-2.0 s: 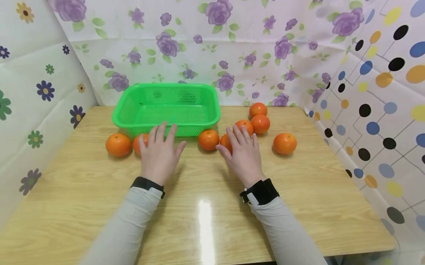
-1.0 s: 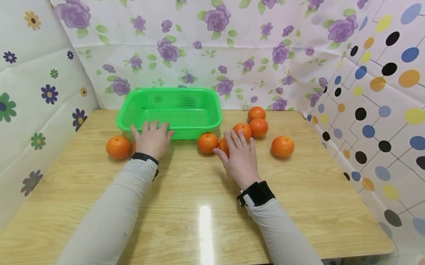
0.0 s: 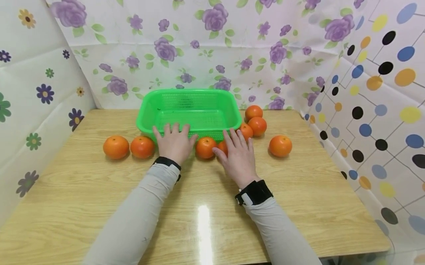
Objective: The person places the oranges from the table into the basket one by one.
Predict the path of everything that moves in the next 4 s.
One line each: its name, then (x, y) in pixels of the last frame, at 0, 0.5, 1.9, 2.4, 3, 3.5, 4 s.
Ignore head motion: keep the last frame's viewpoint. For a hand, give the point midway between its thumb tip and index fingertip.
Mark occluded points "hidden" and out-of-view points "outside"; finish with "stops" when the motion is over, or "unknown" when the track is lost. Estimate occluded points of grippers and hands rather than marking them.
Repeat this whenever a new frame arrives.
orange: (143, 147) (143, 147) (143, 147) (147, 146) (146, 147) (155, 127) (165, 114)
left hand: (190, 130) (190, 127) (148, 145) (150, 148) (149, 147) (157, 126) (167, 113)

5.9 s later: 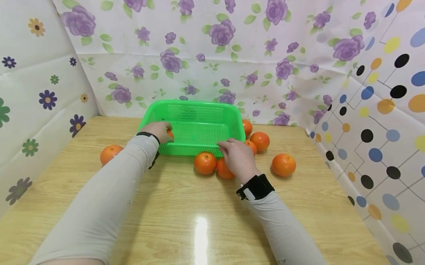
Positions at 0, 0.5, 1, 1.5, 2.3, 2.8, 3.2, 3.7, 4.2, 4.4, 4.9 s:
left hand: (171, 134) (171, 135) (171, 134) (170, 128) (158, 132) (147, 136) (146, 136) (138, 137) (128, 143) (127, 143) (122, 145)

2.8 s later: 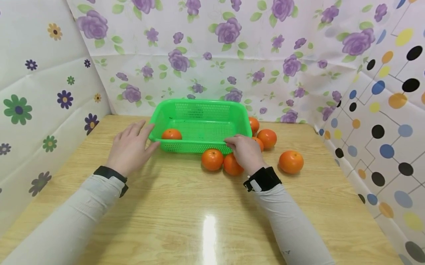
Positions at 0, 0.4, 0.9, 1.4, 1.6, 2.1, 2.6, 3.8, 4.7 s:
left hand: (156, 133) (155, 133) (147, 134) (138, 140) (137, 140) (133, 142) (133, 144) (135, 148) (135, 148)

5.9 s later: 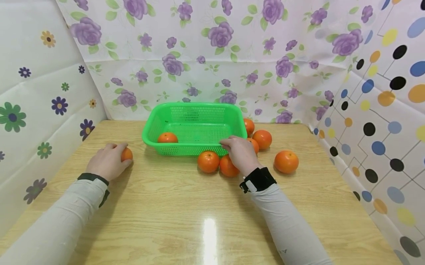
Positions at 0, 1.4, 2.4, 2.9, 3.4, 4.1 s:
orange: (124, 156) (134, 136) (153, 123) (160, 120) (167, 119) (172, 120)
left hand: (130, 151) (139, 132) (157, 122) (164, 118) (173, 118) (177, 119)

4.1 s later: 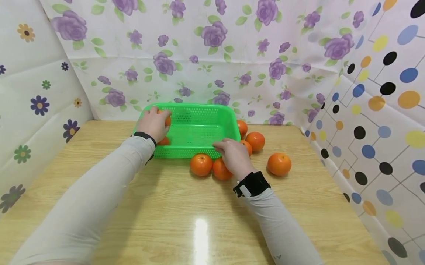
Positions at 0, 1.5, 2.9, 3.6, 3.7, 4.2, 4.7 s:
orange: (163, 121) (160, 124) (162, 129) (160, 130) stops
left hand: (169, 120) (166, 128) (167, 127) (172, 125) (173, 125) (178, 133) (188, 149)

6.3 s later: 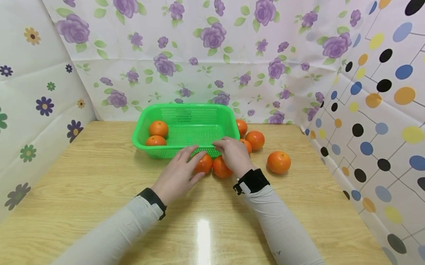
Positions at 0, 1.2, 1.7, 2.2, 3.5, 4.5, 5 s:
orange: (202, 164) (203, 164) (203, 164) (202, 166) (202, 166) (186, 141) (177, 132)
left hand: (203, 162) (207, 166) (208, 166) (206, 166) (206, 168) (190, 141) (183, 133)

